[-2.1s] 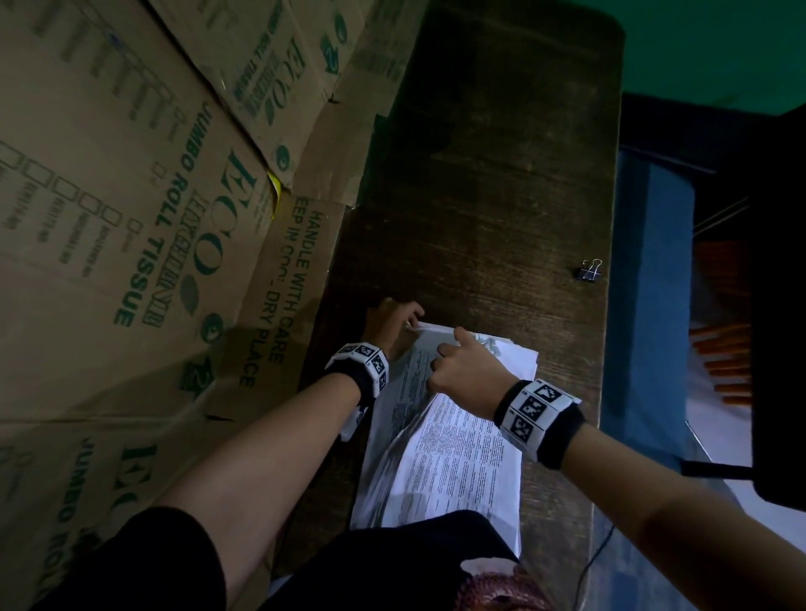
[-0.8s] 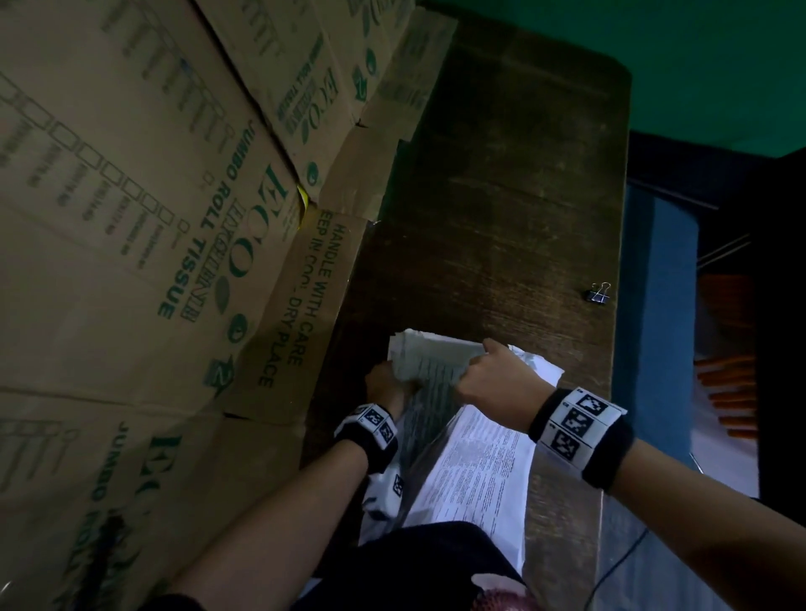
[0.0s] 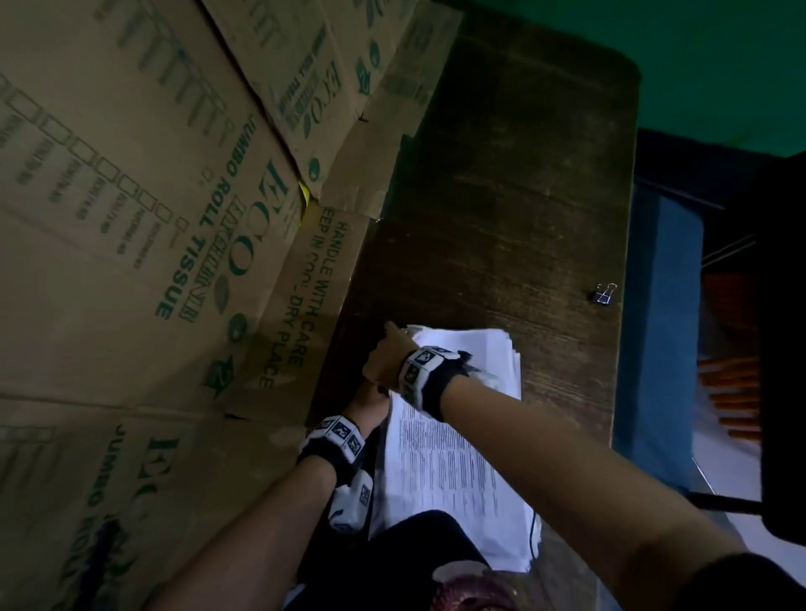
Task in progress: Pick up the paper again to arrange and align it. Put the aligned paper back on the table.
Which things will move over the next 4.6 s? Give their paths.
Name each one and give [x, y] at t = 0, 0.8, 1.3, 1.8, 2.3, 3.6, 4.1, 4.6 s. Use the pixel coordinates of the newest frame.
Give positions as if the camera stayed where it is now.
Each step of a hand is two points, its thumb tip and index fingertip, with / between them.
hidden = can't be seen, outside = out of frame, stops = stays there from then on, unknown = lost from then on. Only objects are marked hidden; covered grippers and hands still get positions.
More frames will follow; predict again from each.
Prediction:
stack of printed white papers: [453, 441] [449, 450] [457, 466] [535, 371] [539, 377] [511, 391] [509, 364] [504, 369]
left hand: [389, 386]/[392, 386] [402, 420]/[379, 390] [424, 452]/[414, 429] [461, 366]/[465, 339] [477, 361]/[469, 319] [477, 345]/[477, 332] [440, 341]/[414, 319] [415, 356]/[417, 319]
right hand: [386, 373]/[381, 369] [531, 462]/[526, 466] [491, 490]/[501, 465] [594, 418]/[613, 379] [599, 397]/[624, 365] [565, 396]/[583, 383] [565, 412]/[580, 388] [592, 390]/[592, 380]

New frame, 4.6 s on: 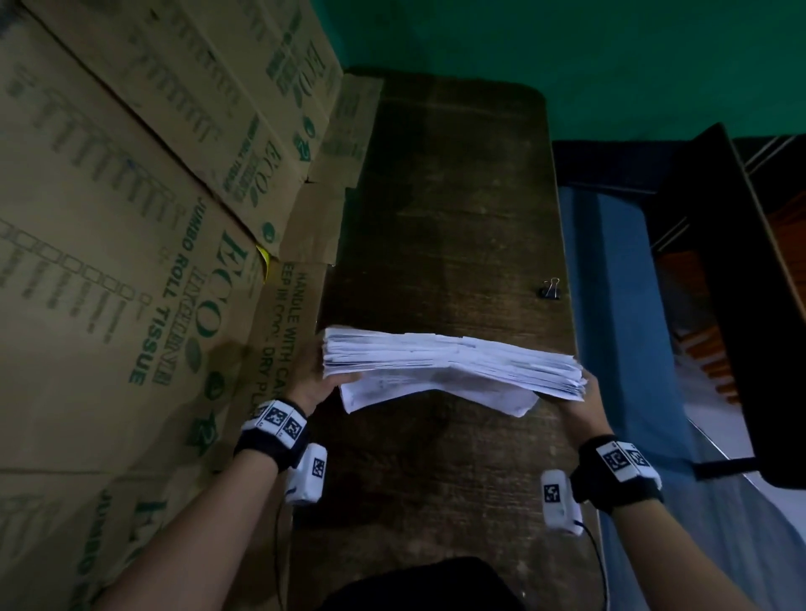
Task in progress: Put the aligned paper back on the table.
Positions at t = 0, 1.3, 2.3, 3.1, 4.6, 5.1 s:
stack of printed white papers: [453, 369] [472, 376] [466, 355] [468, 355] [464, 368] [470, 375]
left hand: [371, 374]/[366, 340] [417, 345]/[419, 328] [418, 333]/[406, 314] [419, 336]/[398, 314] [410, 358]/[403, 328] [420, 354]/[403, 317]
right hand: [535, 371]/[538, 363] [545, 360]/[553, 337] [498, 398]/[499, 377] [489, 399]/[498, 385] [525, 373]/[515, 334] [547, 363]/[547, 323]

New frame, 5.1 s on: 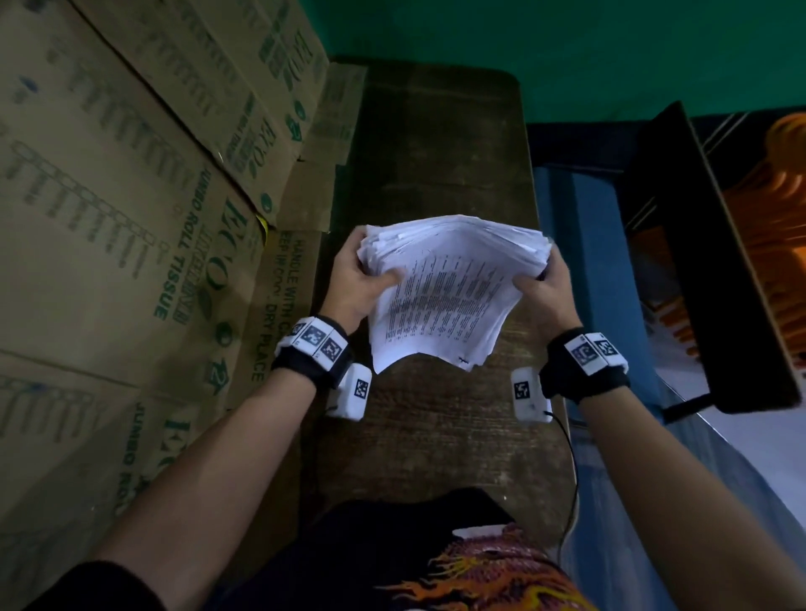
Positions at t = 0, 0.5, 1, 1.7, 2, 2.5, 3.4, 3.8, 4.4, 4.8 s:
stack of printed white papers: [450, 292] [451, 282] [452, 293] [436, 352] [437, 351] [438, 354] [438, 353] [438, 352] [437, 348] [432, 348]
black binder clip: [525, 244] [525, 244] [525, 244] [525, 244] [525, 244] [517, 260] [422, 288] [419, 285] [418, 266] [419, 265]
left hand: [407, 275]/[392, 243] [410, 268]/[396, 231] [404, 271]/[398, 247] [391, 293]/[375, 283] [387, 286]/[372, 264] [387, 288]/[386, 282] [390, 296]/[394, 284] [396, 288]/[394, 290] [402, 297]/[400, 290] [406, 293]/[408, 280]
right hand: [513, 280]/[512, 247] [517, 274]/[517, 244] [500, 297]/[492, 261] [468, 311]/[479, 299] [484, 276]/[502, 269] [520, 258]/[525, 255] [425, 287]/[424, 282] [430, 284]/[427, 285] [424, 271]/[429, 268] [425, 254]/[429, 261]

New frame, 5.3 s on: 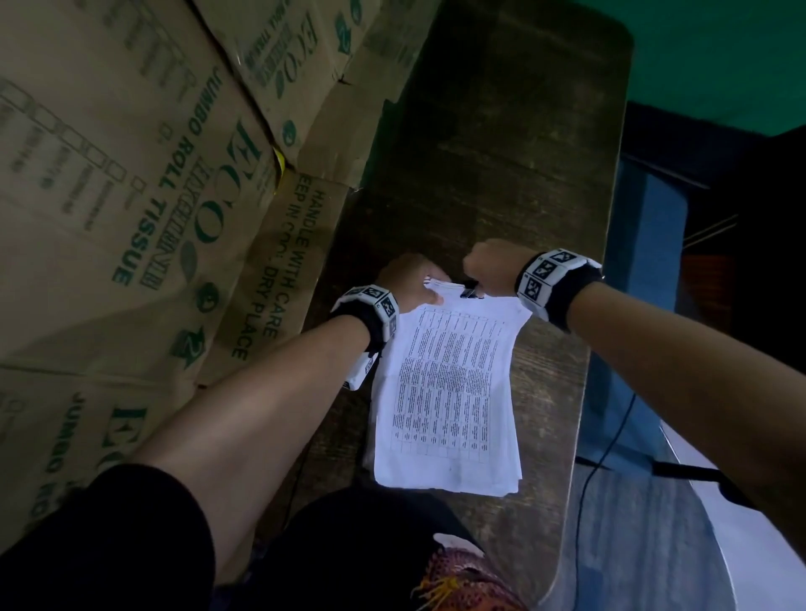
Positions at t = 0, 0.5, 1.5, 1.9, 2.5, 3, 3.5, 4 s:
stack of printed white papers: [447, 384] [448, 376] [457, 389] [455, 396] [465, 374] [498, 320] [532, 278] [550, 250]
black binder clip: [470, 291] [471, 285] [494, 285] [498, 302] [520, 275] [520, 216] [561, 206] [583, 182]
left hand: [440, 302]/[446, 284] [438, 323]/[424, 281] [458, 315]/[442, 289] [450, 327]/[445, 301] [434, 381]/[416, 351] [470, 339]/[459, 305] [484, 314]/[469, 278] [505, 286]/[511, 261]
right hand: [477, 284]/[484, 279] [478, 289]/[466, 278] [489, 314]/[482, 262] [492, 332]/[500, 320] [499, 298]/[505, 278] [528, 371]/[532, 348] [551, 335]/[584, 304] [549, 311]/[573, 284]

